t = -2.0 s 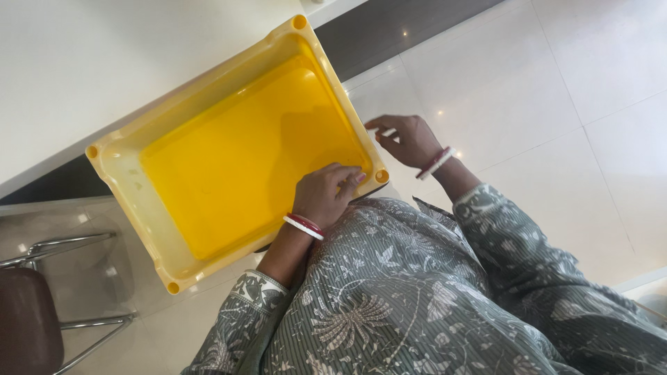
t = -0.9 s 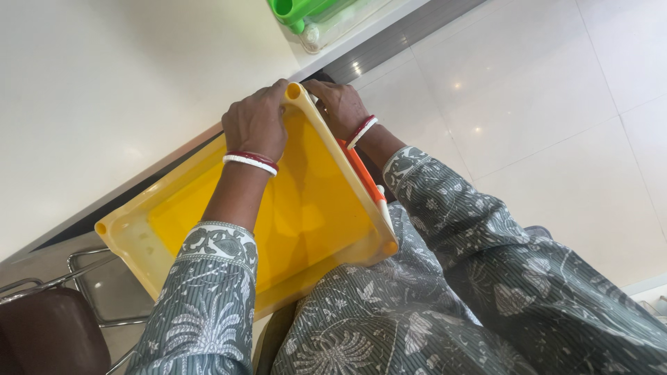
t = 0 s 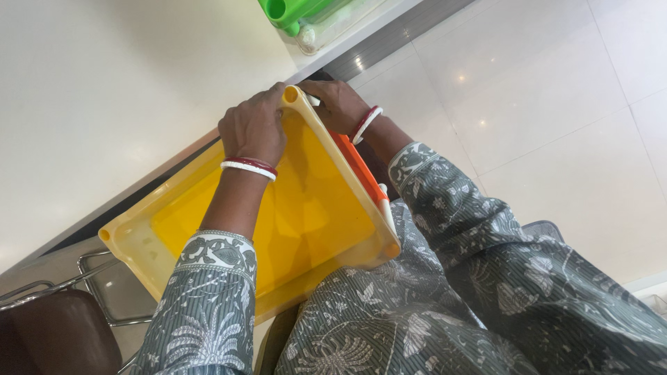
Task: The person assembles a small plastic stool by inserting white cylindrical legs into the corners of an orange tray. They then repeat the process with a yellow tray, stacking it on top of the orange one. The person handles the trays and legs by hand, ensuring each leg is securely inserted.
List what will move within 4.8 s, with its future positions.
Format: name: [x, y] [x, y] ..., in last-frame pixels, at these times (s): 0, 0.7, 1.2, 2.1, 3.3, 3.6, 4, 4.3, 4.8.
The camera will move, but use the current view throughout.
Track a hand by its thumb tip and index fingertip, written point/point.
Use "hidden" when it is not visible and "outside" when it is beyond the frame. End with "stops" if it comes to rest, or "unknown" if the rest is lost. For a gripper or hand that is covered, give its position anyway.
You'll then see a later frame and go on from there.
yellow plastic tray: [251, 209] [259, 214] [260, 214] [260, 212] [258, 212] [262, 211] [260, 211] [256, 214] [211, 220]
left hand: [276, 111]/[278, 85] [276, 114]/[280, 86] [276, 113]/[282, 84] [276, 113]/[281, 84] [273, 111]/[280, 82] [275, 112]/[280, 81] [275, 111]/[280, 81] [271, 114]/[272, 88] [160, 200]/[138, 172]
right hand: [308, 106]/[292, 86] [308, 109]/[293, 91] [317, 110]/[297, 91] [310, 111]/[301, 89] [313, 110]/[292, 87] [311, 108]/[292, 84] [299, 107]/[298, 92] [312, 116]/[307, 96] [299, 183]/[298, 134]

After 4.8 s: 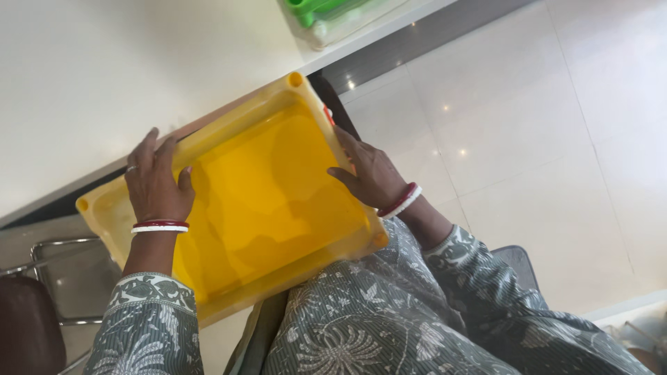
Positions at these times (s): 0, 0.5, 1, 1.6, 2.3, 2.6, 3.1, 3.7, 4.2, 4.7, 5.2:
yellow plastic tray: [238, 198] [249, 174] [281, 173] [298, 157] [279, 159] [278, 161] [280, 159] [309, 140] [279, 196] [271, 200] [270, 202]
left hand: [188, 172]/[174, 141] [182, 243]/[157, 225] [231, 235]/[232, 236] [261, 203]/[253, 192] [254, 200]/[251, 192] [256, 201]/[253, 193] [256, 201]/[252, 192] [253, 205]/[252, 197] [226, 186]/[207, 169] [225, 177]/[227, 160] [228, 179]/[224, 164]
right hand: [330, 174]/[336, 127] [297, 238]/[287, 202] [246, 286]/[246, 267] [269, 235]/[272, 226] [271, 228]/[275, 218] [273, 231]/[276, 220] [276, 229]/[277, 217] [272, 251]/[275, 245] [206, 214]/[213, 189] [225, 213]/[239, 203] [228, 212]/[243, 205]

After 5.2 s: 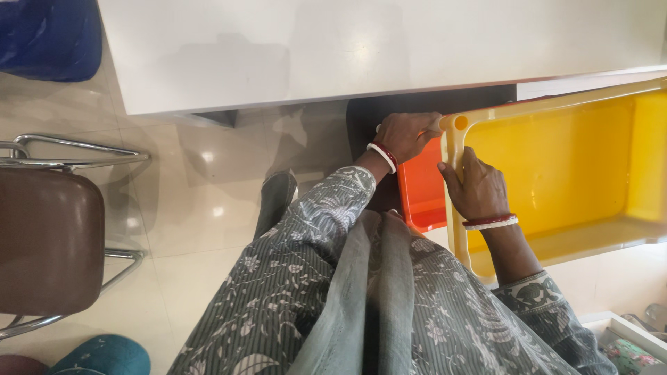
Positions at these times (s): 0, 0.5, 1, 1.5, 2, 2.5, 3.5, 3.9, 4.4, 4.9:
yellow plastic tray: [563, 177] [571, 182] [568, 183] [581, 178] [599, 175] [632, 135] [559, 106] [541, 121] [535, 126] [535, 126]
left hand: [441, 132]/[442, 114] [437, 128]/[443, 112] [440, 126]/[452, 111] [446, 122]/[450, 109] [447, 117]/[453, 93] [464, 147]/[436, 98] [411, 173]/[376, 134] [506, 180]/[492, 142] [583, 167]/[574, 126] [660, 64]/[638, 11]
right hand: [440, 165]/[463, 166] [441, 166]/[463, 166] [442, 166]/[464, 165] [446, 160]/[468, 160] [445, 157]/[467, 152] [446, 195]/[456, 160] [570, 164]/[596, 139] outside outside [644, 36]/[664, 8]

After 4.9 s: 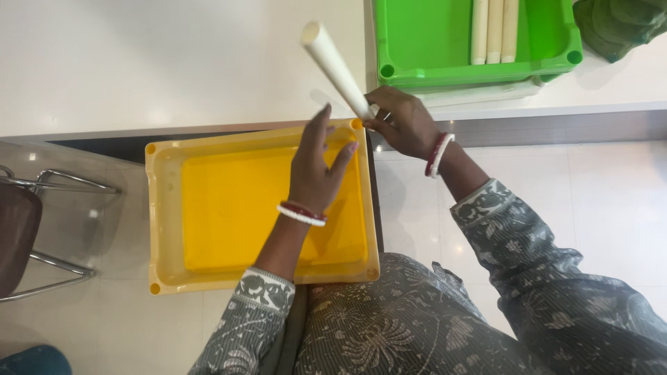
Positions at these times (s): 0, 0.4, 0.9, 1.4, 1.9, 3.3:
white cylindrical leg: [339, 72] [364, 75] [365, 91] [360, 91] stops
left hand: [355, 146]/[327, 109] [368, 84]/[358, 64] [375, 90]/[359, 56] [385, 81]/[352, 56] [377, 71]/[351, 52] [377, 61]/[353, 45]
right hand: [368, 120]/[370, 100] [362, 121]/[360, 104] [360, 127]/[359, 100] [358, 117]/[358, 91] [356, 109]/[352, 83] [357, 101]/[358, 64]

